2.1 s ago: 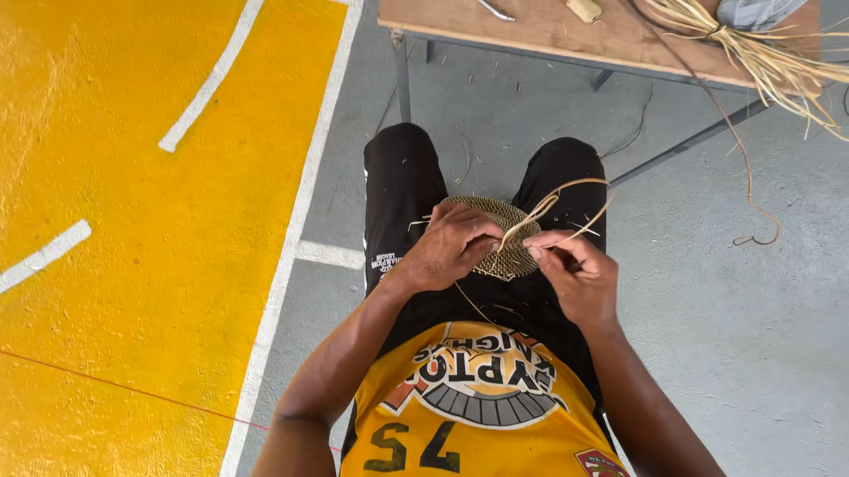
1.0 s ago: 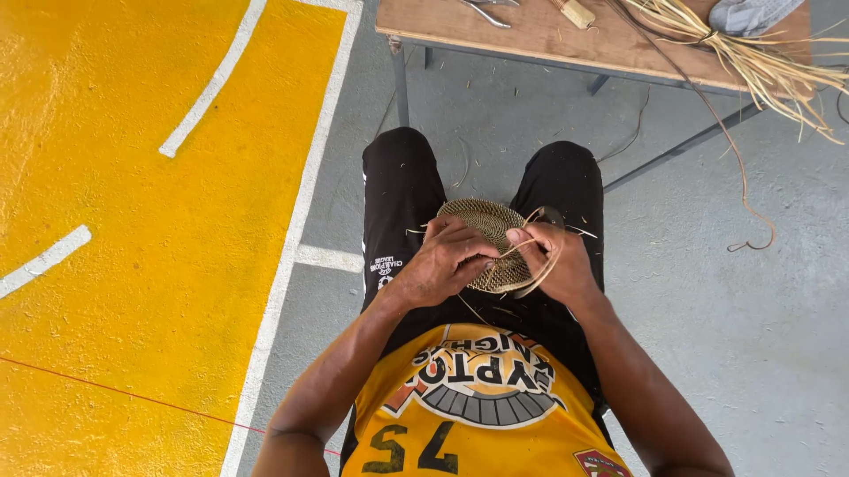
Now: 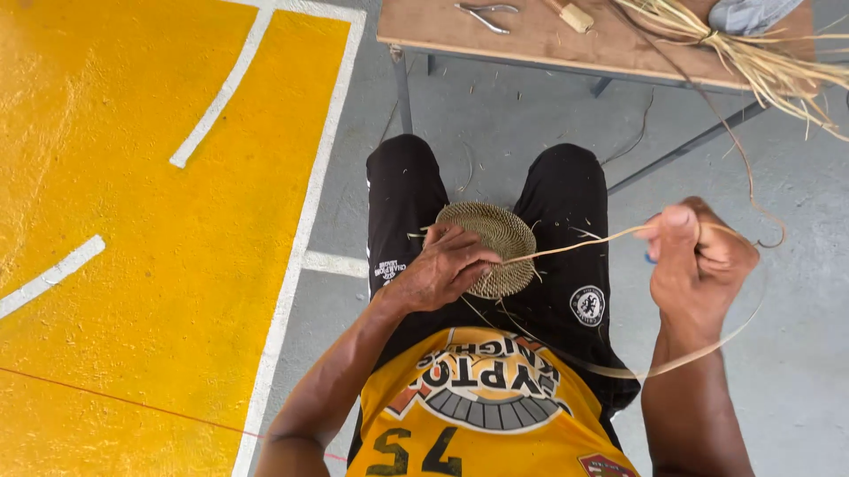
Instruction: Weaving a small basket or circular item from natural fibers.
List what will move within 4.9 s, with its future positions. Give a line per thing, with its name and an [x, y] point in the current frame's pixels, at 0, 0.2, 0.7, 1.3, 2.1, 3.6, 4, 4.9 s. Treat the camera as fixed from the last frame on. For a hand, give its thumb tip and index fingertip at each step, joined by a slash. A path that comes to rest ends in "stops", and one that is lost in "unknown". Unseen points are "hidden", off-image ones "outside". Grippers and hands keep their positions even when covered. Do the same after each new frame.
pale weaving fiber strand: [624, 233] [508, 204] [414, 232] [506, 245] [551, 200] [553, 249] [569, 227] [602, 235]
blue-handled awl: [651, 257] hidden hidden hidden [554, 294] hidden hidden [638, 251]
left hand: [488, 273]/[497, 263] [483, 278]/[496, 268] [489, 284]/[496, 269] [487, 283]/[494, 271] [496, 254]/[504, 241] [492, 269]/[500, 260] [488, 282]/[495, 275] [490, 293]/[498, 280]
right hand: [669, 208]/[654, 239] [569, 258]/[561, 239] [512, 271]/[511, 265] [542, 217]/[557, 239] [537, 248]/[541, 229] [537, 244]/[539, 240] [580, 188]/[579, 200] [656, 224]/[646, 212]

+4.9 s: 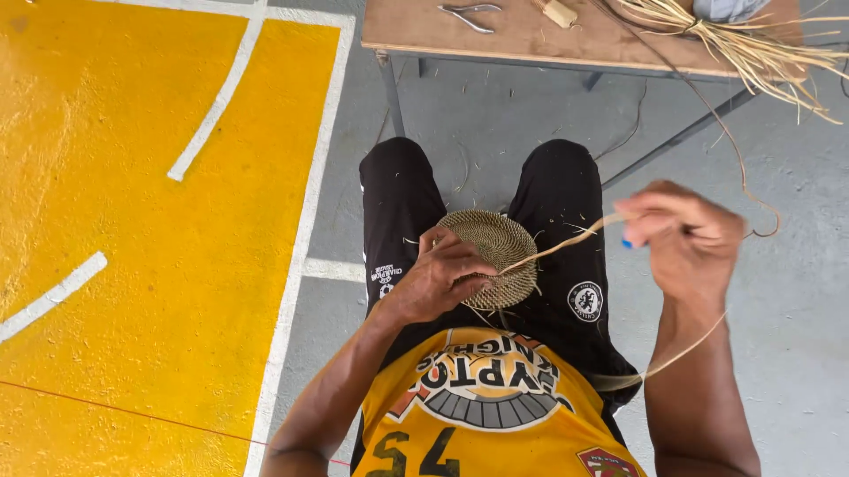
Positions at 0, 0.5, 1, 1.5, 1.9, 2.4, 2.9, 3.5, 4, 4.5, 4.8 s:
small round woven basket: [487, 258] [484, 248] [483, 244] [481, 248] [488, 242] [484, 240] [488, 239] [484, 242] stops
pale weaving fiber strand: [594, 228] [441, 287] [488, 230] [579, 208] [565, 194] [578, 181] [576, 199] [607, 313] [582, 215] [559, 337] [577, 255]
blue-handled awl: [630, 242] [669, 211] [703, 184] [733, 160] [555, 291] hidden hidden [583, 224] hidden hidden hidden
left hand: [486, 289]/[495, 276] [479, 286]/[488, 274] [482, 282]/[490, 270] [478, 274]/[487, 267] [488, 255]/[494, 246] [488, 253]/[494, 244] [490, 263]/[497, 254] [489, 269]/[494, 259] [482, 262]/[492, 253] [480, 268]/[493, 257] [486, 276]/[491, 267]
right hand: [647, 215]/[637, 203] [506, 276]/[501, 266] [523, 244]/[517, 236] [787, 89]/[765, 105] [543, 244]/[551, 225] [523, 253]/[525, 244] [530, 252]/[531, 243] [506, 241]/[508, 237] [617, 180]/[618, 225] [507, 260]/[510, 254] [550, 204]/[542, 204]

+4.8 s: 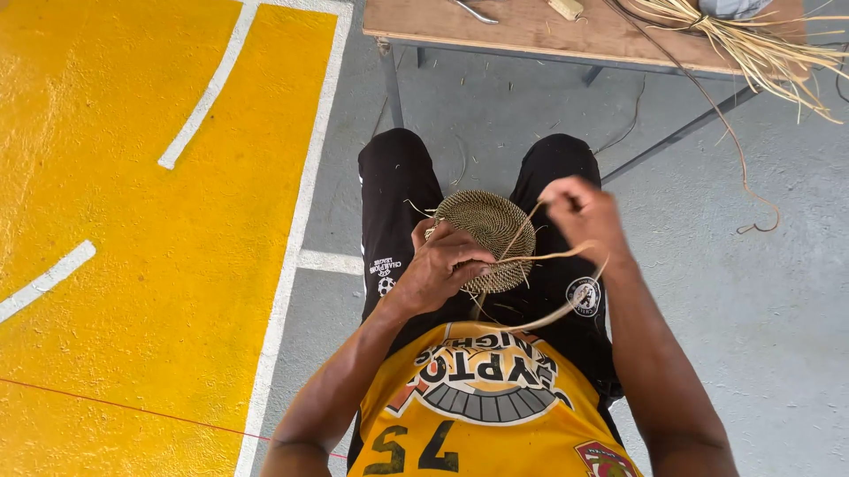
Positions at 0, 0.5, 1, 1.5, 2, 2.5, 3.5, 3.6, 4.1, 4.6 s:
pale weaving fiber strand: [577, 252] [549, 201] [555, 176] [557, 180] [541, 190] [545, 204] [571, 216] [572, 308] [529, 300] [571, 149]
blue-handled awl: hidden hidden [572, 263] hidden hidden hidden [581, 222] [582, 222] [586, 224] [591, 226]
left hand: [487, 272]/[492, 264] [484, 273]/[492, 262] [497, 261]/[506, 249] [495, 251]/[507, 236] [496, 248]/[505, 240] [498, 255]/[505, 249] [489, 265]/[499, 254] [490, 268]/[500, 256] stops
right hand: [550, 201]/[543, 201] [584, 145]/[591, 175] [583, 207]/[579, 200] [534, 240]/[535, 229] [520, 250]/[523, 240] [520, 253]/[522, 246] [506, 234]/[509, 227] [509, 232]/[507, 233] [509, 240]/[521, 248] [515, 223]/[522, 227]

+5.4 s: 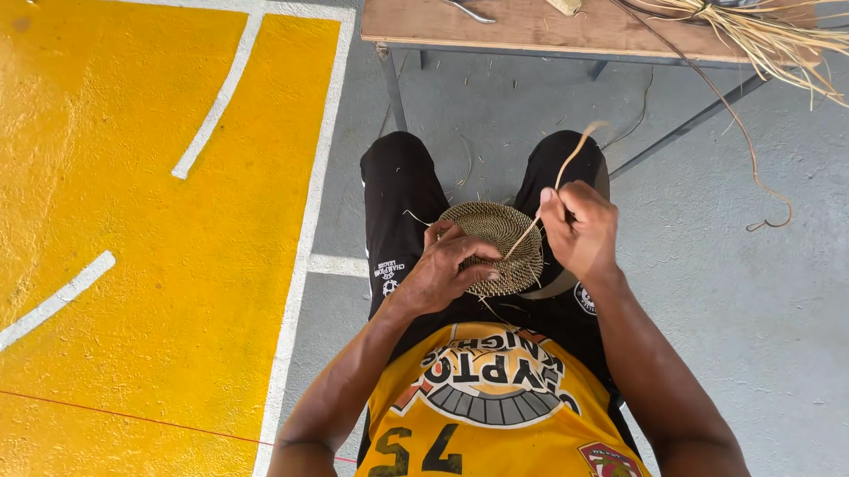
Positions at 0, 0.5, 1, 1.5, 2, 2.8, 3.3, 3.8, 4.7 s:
pale weaving fiber strand: [568, 162] [597, 242] [545, 269] [534, 212] [537, 158] [545, 196] [530, 220] [540, 199] [587, 144]
blue-handled awl: hidden hidden hidden hidden [566, 277] hidden hidden hidden [587, 217]
left hand: [494, 278]/[497, 262] [487, 276]/[493, 266] [490, 282]/[491, 269] [489, 282]/[492, 269] [495, 255]/[494, 242] [498, 256]/[495, 246] [494, 257]/[493, 250] [496, 272]/[496, 264] [492, 262]/[493, 251]
right hand: [546, 191]/[565, 218] [514, 268]/[508, 258] [540, 213]/[536, 215] [565, 143]/[578, 170] [553, 221]/[556, 207] [519, 256]/[520, 244] [522, 244]/[524, 238] [552, 158]/[566, 182] [504, 217]/[516, 215]

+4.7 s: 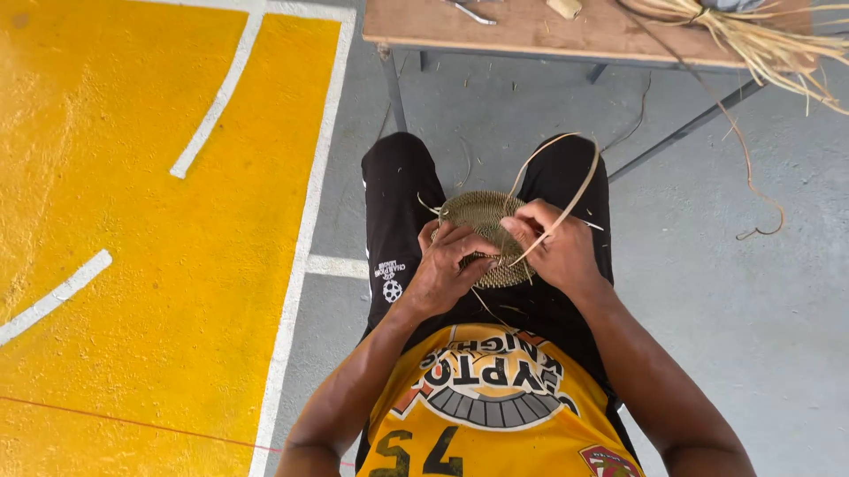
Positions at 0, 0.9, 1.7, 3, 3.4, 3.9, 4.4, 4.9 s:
pale weaving fiber strand: [590, 152] [567, 264] [504, 261] [580, 182] [581, 182] [569, 188] [565, 197] [547, 210]
left hand: [494, 267]/[495, 257] [489, 266]/[495, 253] [494, 272]/[499, 261] [496, 250]/[501, 242] [499, 249]/[502, 243] [497, 250]/[499, 242] [499, 257]/[502, 247] [494, 264]/[499, 256]
right hand: [507, 222]/[518, 221] [522, 231]/[526, 225] [520, 239]/[514, 229] [532, 245]/[532, 236] [533, 245]/[534, 236] [513, 251]/[517, 242] [530, 232]/[529, 228] [559, 172]/[568, 185]

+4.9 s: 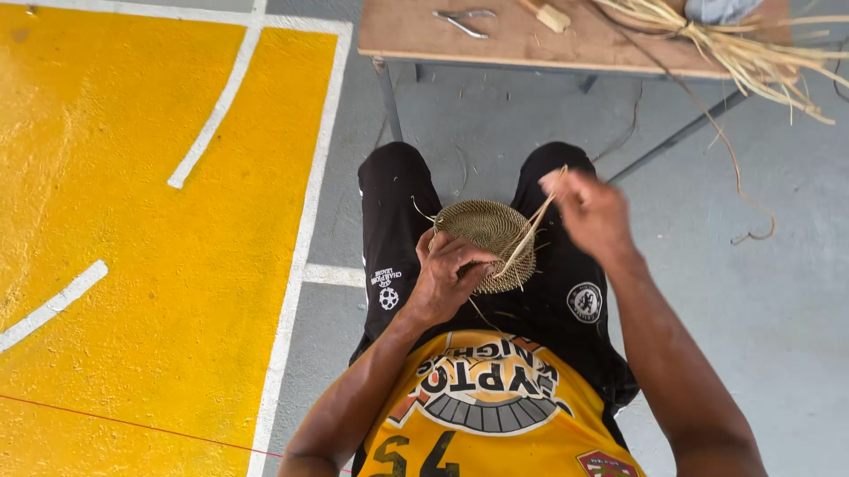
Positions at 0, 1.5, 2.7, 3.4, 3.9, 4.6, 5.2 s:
pale weaving fiber strand: [539, 216] [514, 244] [570, 193] [573, 190] [566, 203] [535, 214] [590, 287]
blue-handled awl: hidden hidden [550, 298] hidden hidden [578, 231] hidden
right hand: [549, 179]/[558, 191] [534, 227]/[531, 225] [530, 256]/[532, 243] [526, 253]/[526, 244] [512, 269]/[510, 253] [503, 241]/[508, 241] [552, 226]/[563, 237]

